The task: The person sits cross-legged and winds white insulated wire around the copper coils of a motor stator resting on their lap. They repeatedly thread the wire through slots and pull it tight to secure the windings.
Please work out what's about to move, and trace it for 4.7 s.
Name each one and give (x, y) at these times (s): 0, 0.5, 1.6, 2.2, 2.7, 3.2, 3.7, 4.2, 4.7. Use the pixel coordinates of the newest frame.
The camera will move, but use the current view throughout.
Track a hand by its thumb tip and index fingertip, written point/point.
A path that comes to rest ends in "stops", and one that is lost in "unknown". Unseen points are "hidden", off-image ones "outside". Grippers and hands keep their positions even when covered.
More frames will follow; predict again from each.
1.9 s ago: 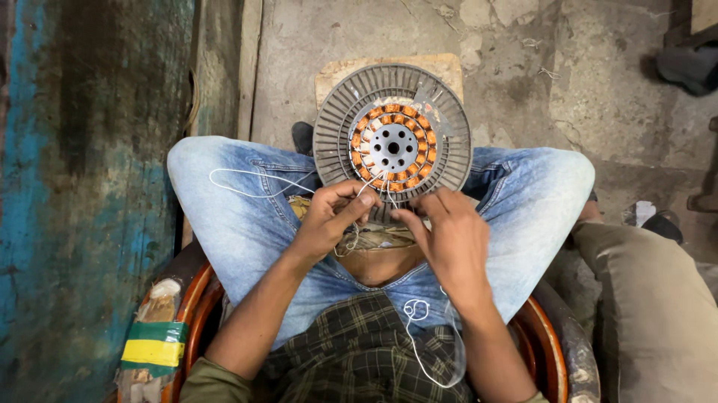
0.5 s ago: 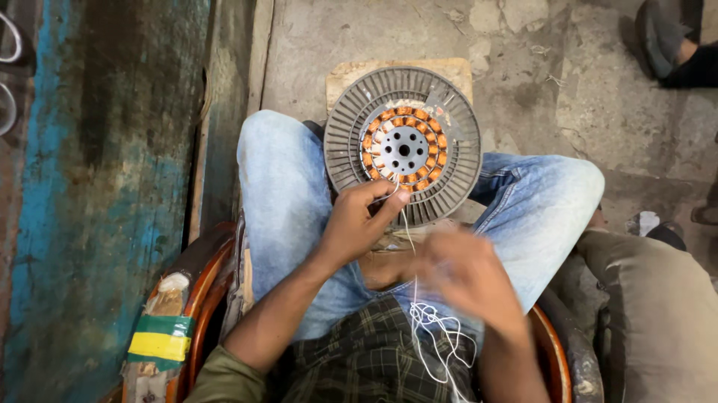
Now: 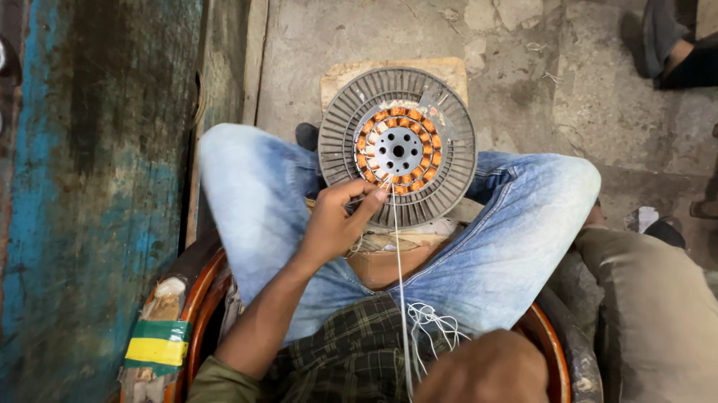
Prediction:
white insulated wire: (401, 274) (381, 236) (390, 205) (392, 202) (396, 199) (408, 230) (408, 244) (394, 249) (393, 196)
left hand: (382, 194)/(380, 195) (378, 202)/(378, 201) (380, 202)/(381, 202) (379, 203)/(382, 202) (377, 202)/(379, 201) (377, 202)/(379, 203) (376, 203)/(380, 202) (377, 208)/(379, 209) (374, 224)/(380, 222)
right hand: (404, 314)/(404, 297) (383, 250)/(390, 243) (386, 225)/(389, 218) (392, 219)/(398, 217) (394, 213)/(406, 207) (395, 243)/(413, 231) (410, 331)/(404, 316) (429, 326)/(412, 326) (393, 212)/(400, 204)

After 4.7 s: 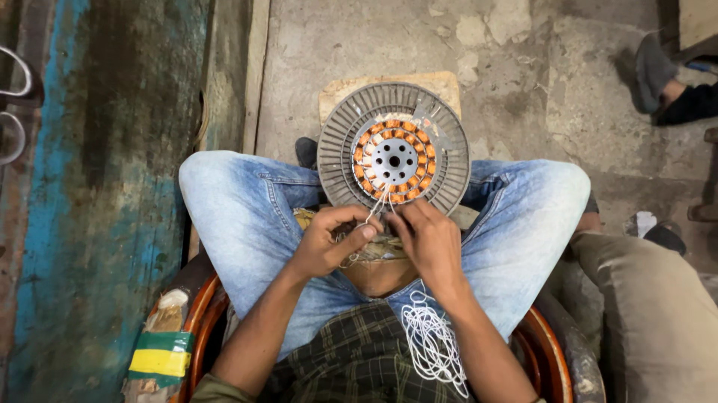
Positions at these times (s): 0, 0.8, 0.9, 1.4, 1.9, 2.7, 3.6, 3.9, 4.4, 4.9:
white insulated wire: (389, 207) (387, 212) (381, 211) (395, 214) (379, 206) (401, 226) (405, 231) (404, 231) (391, 209) (387, 214)
left hand: (371, 234)/(377, 233) (364, 235)/(376, 236) (365, 236)/(377, 235) (373, 208)/(391, 206) (370, 173)/(372, 159) (384, 212)/(382, 190) (381, 206)/(391, 191) (383, 209)/(388, 192) (383, 212)/(388, 189) (383, 211)/(385, 187)
right hand: (389, 222)/(396, 215) (387, 226)/(397, 213) (382, 237)/(384, 229) (406, 231)/(403, 212) (391, 226)/(385, 213) (392, 173)/(398, 170) (390, 174)/(398, 170) (393, 173)/(403, 170) (386, 230)/(395, 224) (388, 231)/(405, 224)

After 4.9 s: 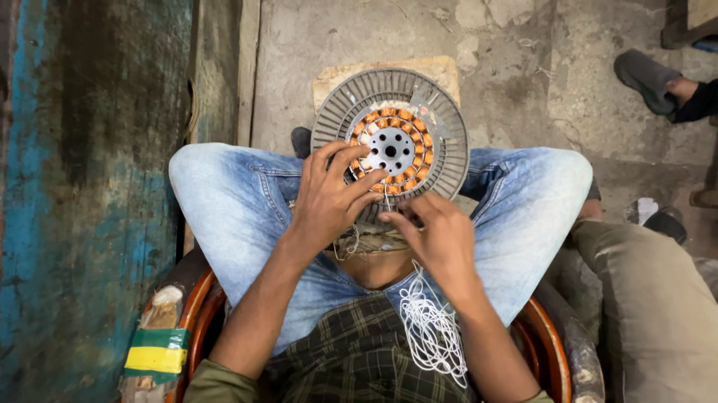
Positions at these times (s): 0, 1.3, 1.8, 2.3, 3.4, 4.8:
white insulated wire: (387, 201) (380, 199) (385, 196) (380, 182) (386, 188) (393, 189)
left hand: (382, 199)/(385, 174) (292, 108)/(299, 101) unknown
right hand: (388, 219)/(405, 212) (379, 211)/(377, 201) (383, 211)/(384, 202) (378, 200)/(378, 190) (384, 205)/(385, 194) (438, 184)/(437, 175)

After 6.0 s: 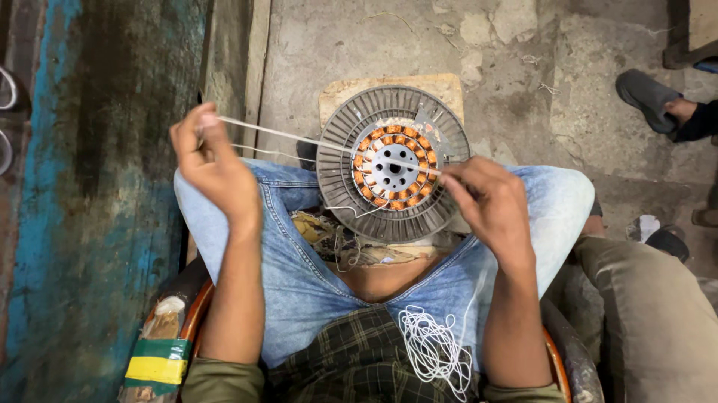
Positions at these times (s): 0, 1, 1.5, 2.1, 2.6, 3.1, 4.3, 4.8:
white insulated wire: (359, 153) (390, 205) (385, 201) (372, 210) (366, 164) (387, 170) (403, 201) (398, 213)
left hand: (223, 110)/(216, 96) (380, 212)/(383, 184) (353, 202)/(346, 159) (323, 177)/(314, 144) (241, 137)/(229, 120) (270, 152)/(274, 144) (354, 189)/(363, 189) (409, 227)/(406, 202)
right hand: (443, 181)/(444, 172) (402, 201)/(404, 192) (426, 201)/(425, 194) (437, 196)/(435, 190) (437, 183)/(435, 178) (451, 189)/(452, 183) (433, 191)/(433, 186) (413, 217)/(416, 210)

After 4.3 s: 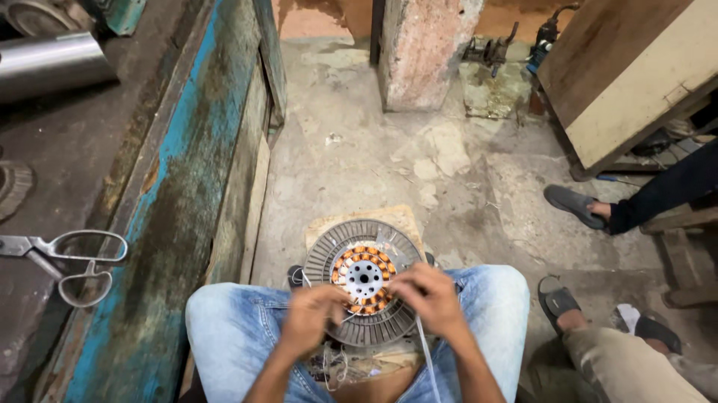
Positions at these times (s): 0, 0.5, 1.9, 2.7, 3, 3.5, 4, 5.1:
white insulated wire: (376, 300) (371, 312) (357, 311) (346, 273) (343, 307) (347, 303) (351, 278) (358, 300)
left hand: (334, 295)/(342, 295) (383, 323)/(378, 300) (349, 315)/(353, 307) (257, 269)/(267, 270) (322, 289)/(327, 284) (337, 300)/(340, 292) (281, 302)/(287, 305) (360, 303)/(357, 287)
right hand: (399, 288)/(399, 283) (385, 314)/(386, 307) (374, 312)/(371, 307) (402, 283)/(400, 278) (367, 304)/(365, 285) (361, 313)/(357, 305) (416, 269)/(412, 259) (370, 302)/(368, 292)

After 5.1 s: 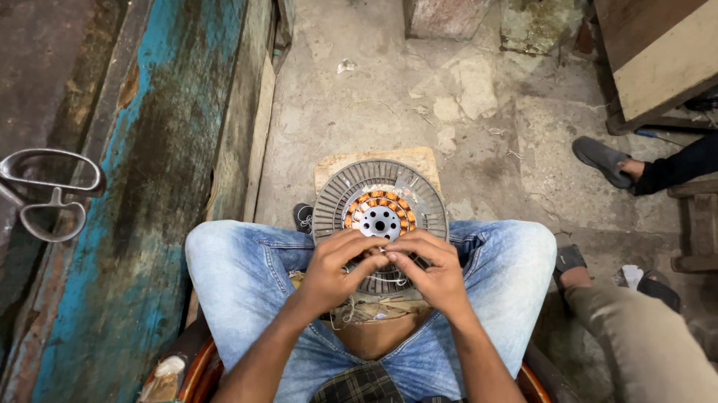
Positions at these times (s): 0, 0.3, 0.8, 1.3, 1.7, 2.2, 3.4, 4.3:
left hand: (385, 258)/(383, 241) (367, 250)/(366, 244) (373, 250)/(373, 244) (362, 243)/(360, 235) (369, 259)/(364, 243) (362, 263)/(362, 253) (360, 259)/(355, 251) (379, 273)/(363, 263)
right hand: (392, 257)/(391, 247) (390, 255)/(389, 244) (401, 242)/(402, 236) (402, 234)/(402, 229) (391, 232)/(392, 227) (389, 224)/(391, 219) (406, 225)/(406, 221) unknown

